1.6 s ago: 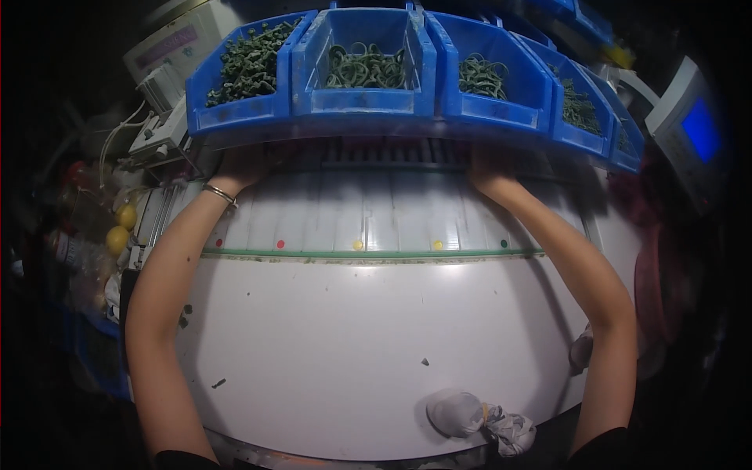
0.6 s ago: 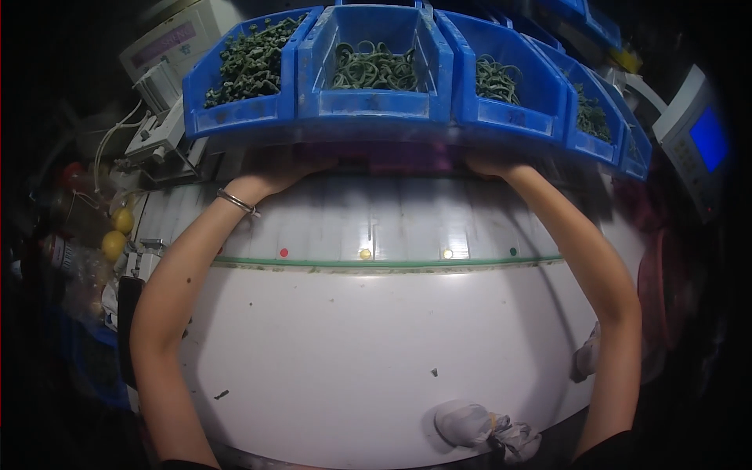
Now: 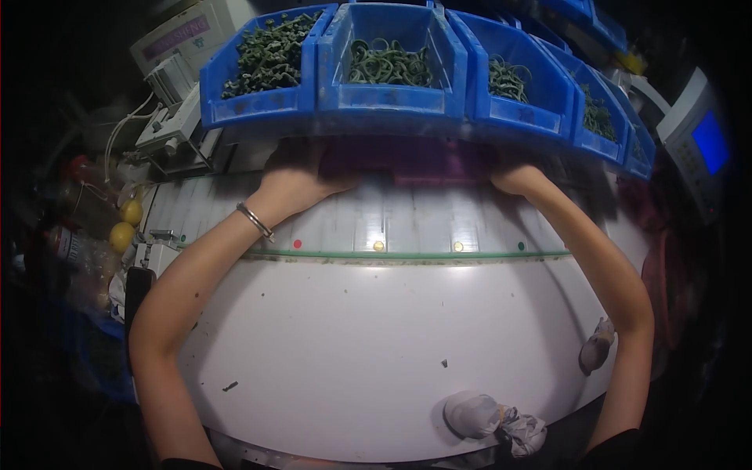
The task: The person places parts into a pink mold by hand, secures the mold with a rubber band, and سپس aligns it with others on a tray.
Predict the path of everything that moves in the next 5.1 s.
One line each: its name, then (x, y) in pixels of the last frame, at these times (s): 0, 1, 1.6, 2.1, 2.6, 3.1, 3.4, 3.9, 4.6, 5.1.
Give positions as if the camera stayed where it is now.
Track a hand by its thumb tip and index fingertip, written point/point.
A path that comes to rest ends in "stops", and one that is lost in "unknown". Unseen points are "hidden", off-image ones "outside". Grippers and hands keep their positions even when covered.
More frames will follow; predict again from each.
pink mold block with orange dot: hidden hidden (284, 270) (298, 278) stops
pink mold block with orange dot: hidden (328, 289) (334, 264) (337, 285) stops
pink mold block marked V: (367, 156) (373, 280) (375, 275) (385, 291) stops
wide pink mold block with blue writing: (417, 162) (428, 301) (429, 293) (439, 295) stops
pink mold block with yellowish dot: (461, 163) (477, 306) (475, 274) (490, 292) stops
narrow pink mold block: hidden (508, 303) (518, 295) (526, 288) stops
large tied cloth powder pouch: (486, 418) (486, 418) (486, 418) (486, 418) (494, 399) (532, 375) (538, 382) stops
left hand: (352, 184)/(331, 137) (350, 319)/(342, 252) (366, 311)/(367, 237) (358, 344)/(378, 331) (444, 395)/(462, 356) outside/(424, 459) (281, 400)/(259, 377) outside/(437, 456) outside outside
right hand: (487, 168)/(477, 140) (483, 335)/(515, 262) (457, 321)/(483, 248) (451, 345)/(451, 318) (514, 404)/(512, 363) (546, 375)/(538, 352) (498, 398)/(481, 390) (468, 418)/(449, 415) (337, 466)/(311, 464) (229, 302)/(197, 292)

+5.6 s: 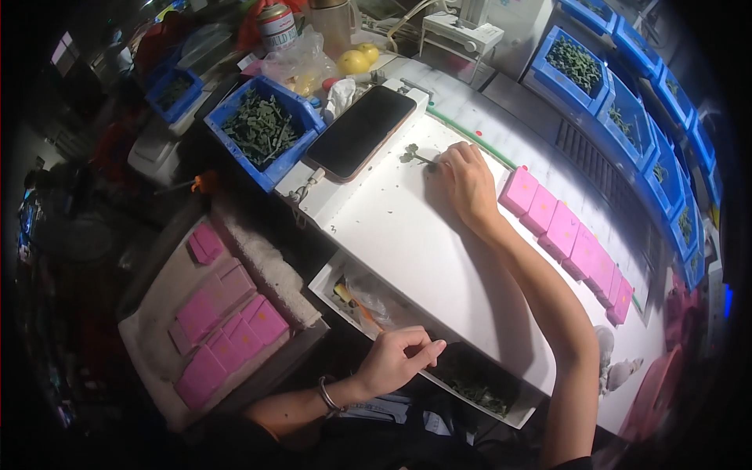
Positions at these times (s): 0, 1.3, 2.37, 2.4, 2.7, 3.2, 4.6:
pink split mold with yellow cavity: (204, 243) (204, 243) (212, 235) (212, 231) (210, 229) (329, 281) (541, 355)
black rubber band: hidden (203, 246) hidden hidden hidden (328, 245) (546, 343)
left hand: (442, 344)/(427, 361) (276, 352)/(233, 312) (224, 226)/(198, 213) (223, 227)/(197, 213) (220, 230)/(196, 211) (338, 306)/(318, 206) (521, 368)/(583, 310)
right hand: (444, 164)/(444, 161) (297, 320)/(265, 291) (286, 325)/(263, 297) (285, 324)/(262, 298) (286, 324)/(265, 301) (436, 331)/(433, 312) (552, 359)/(562, 348)

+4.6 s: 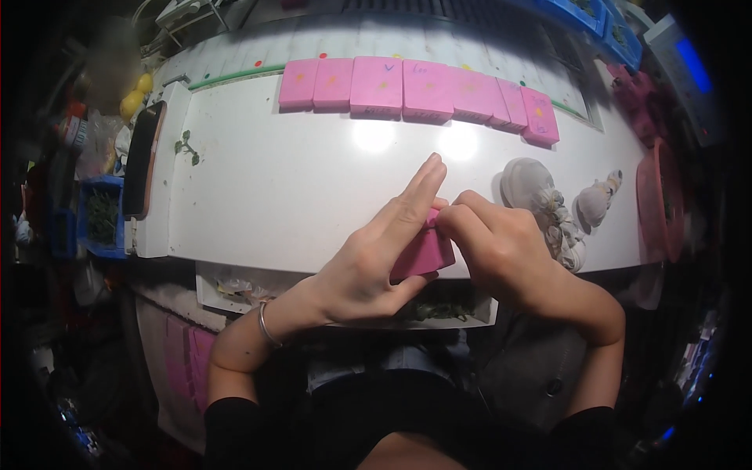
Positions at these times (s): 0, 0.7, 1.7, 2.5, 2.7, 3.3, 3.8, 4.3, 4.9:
pink split mold with yellow cavity: (424, 249) (397, 247) (396, 256) (431, 261) (430, 266) (419, 243) (432, 237) (434, 238) (389, 238)
black rubber band: (432, 227) (406, 235) (405, 240) (441, 215) (435, 220) (453, 192) (461, 138) stops
left hand: (417, 274)/(442, 164) (395, 281)/(396, 184) (384, 286)/(387, 204) (405, 290)/(442, 207) (404, 290)/(435, 196) (411, 274)/(415, 201) (428, 260)/(433, 186) (420, 262)/(424, 193) (406, 262)/(392, 187)
right hand: (453, 243)/(455, 225) (428, 233)/(428, 216) (425, 236)/(423, 231) (443, 209)/(438, 212) (443, 220)/(440, 220) (463, 195)/(463, 187) (419, 261)/(447, 231) (435, 259)/(427, 229) (420, 263)/(408, 190)

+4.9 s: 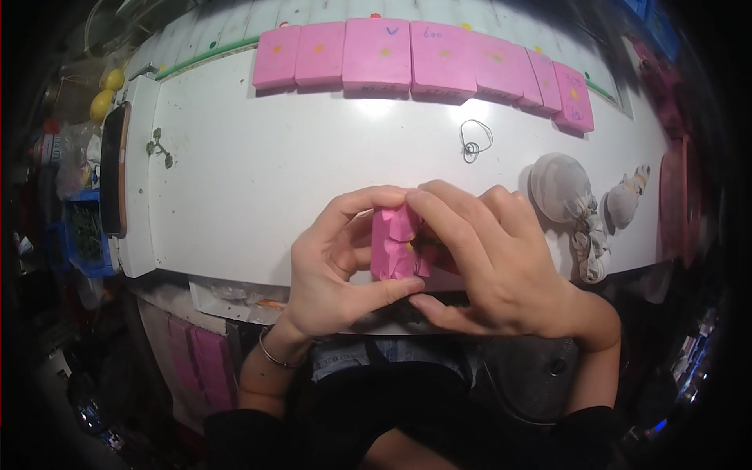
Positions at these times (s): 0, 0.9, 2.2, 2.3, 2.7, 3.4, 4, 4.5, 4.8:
pink split mold with yellow cavity: (398, 243) (445, 207) stops
pink and yellow mold core: (414, 247) (494, 245) (493, 357) (490, 363) (482, 369) (410, 343) (384, 330) (396, 331) (401, 324)
dark green wax ring casting: (464, 244) (500, 245) (505, 328) (502, 336) (500, 347) (504, 331) (450, 294) (459, 304) (466, 299)
left hand: (418, 281)/(403, 190) (469, 281)/(440, 211) (488, 323)/(430, 341) (485, 330)/(428, 348) (464, 335)/(422, 352) (461, 335)/(467, 282) (456, 325)/(450, 274) (460, 329)/(465, 282) (463, 329)/(468, 285)
right hand: (435, 280)/(424, 200) (504, 272)/(519, 133) (493, 325)/(496, 307) (491, 336)/(501, 316) (490, 344)/(510, 323) (567, 322)/(488, 291) (479, 301)/(489, 288) (483, 317)/(470, 332) (487, 307)/(477, 307)

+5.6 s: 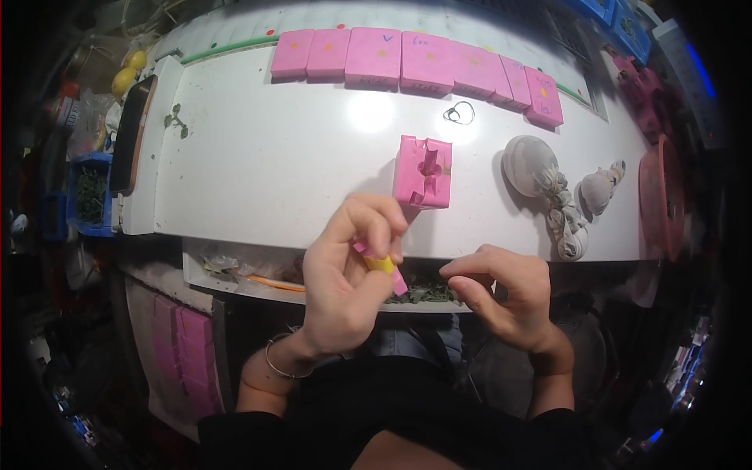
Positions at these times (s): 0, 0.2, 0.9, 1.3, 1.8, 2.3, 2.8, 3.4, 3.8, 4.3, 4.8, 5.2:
large tied cloth powder pouch: (539, 180) (539, 180) (539, 180) (539, 180) (539, 180) (539, 180) (539, 180) (531, 163) (518, 152) (548, 172) stops
small tied cloth powder pouch: (599, 189) (599, 189) (599, 189) (599, 189) (599, 189) (599, 189) (599, 189) (599, 189) (599, 189) (597, 196) (592, 195) (585, 105)
pink and yellow mold core: (381, 266) (394, 241) (468, 260) (532, 168) (552, 156) (473, 205) (484, 209) stops
left hand: (387, 271)/(386, 252) (376, 252)/(363, 245) (453, 266)/(470, 247) (445, 261)/(468, 245) (411, 188)/(395, 130) (424, 160)/(415, 123) (438, 214)/(424, 133) (435, 227)/(415, 115) (431, 233)/(423, 124) (424, 226)/(412, 121) (418, 225)/(408, 124) (422, 227)/(416, 119)
right hand: (449, 279)/(449, 269) (437, 286)/(441, 265) (464, 287)/(475, 210) (526, 183)/(543, 142) (531, 170)/(569, 123) (455, 214)/(466, 160) (430, 119)/(429, 137) (548, 199)/(544, 128) (553, 179)/(539, 116) (619, 198)/(615, 160) (603, 168)/(610, 168) (584, 156)/(584, 104)

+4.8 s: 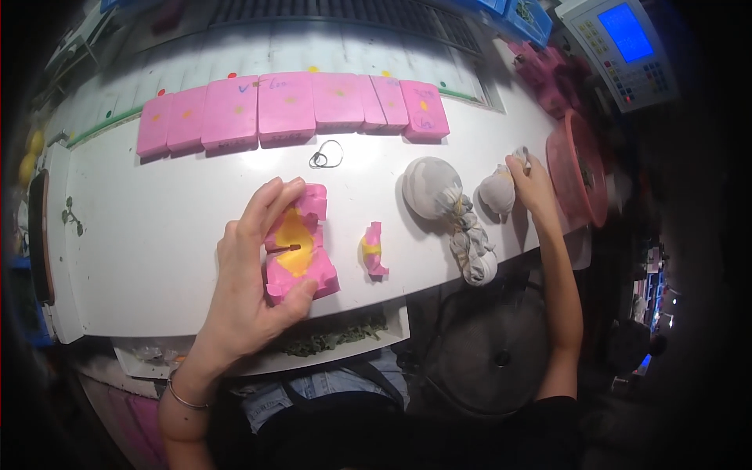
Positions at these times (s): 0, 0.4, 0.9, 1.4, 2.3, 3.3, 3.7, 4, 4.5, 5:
small tied cloth powder pouch: (501, 188) (474, 110) (333, 220) (340, 222) (299, 253) (503, 201) stops
pink split mold with yellow cavity: (300, 244) (298, 244) (303, 257) (310, 256) (307, 244) (310, 257) (310, 252) (308, 263) stops
pink and yellow mold core: (372, 250) (372, 250) hidden hidden hidden (380, 247) (388, 264) (377, 278) (356, 260) (359, 258)
left hand: (306, 287)/(273, 184) (312, 285)/(281, 175) (320, 283)/(288, 176) (324, 290)/(295, 180) (327, 293)/(303, 185) (326, 279)/(325, 219) (323, 270)/(325, 219) (331, 276)/(312, 229) (318, 290)/(308, 216) (312, 288)/(300, 211)
right hand: (508, 159)/(516, 156) (480, 164)/(474, 110) (350, 252)/(312, 229) (359, 257)/(321, 233) (370, 280)/(312, 249) (378, 270)/(381, 228) (388, 292)/(394, 233) (384, 296)/(371, 244) (352, 282)/(358, 221) (363, 290)/(355, 200)

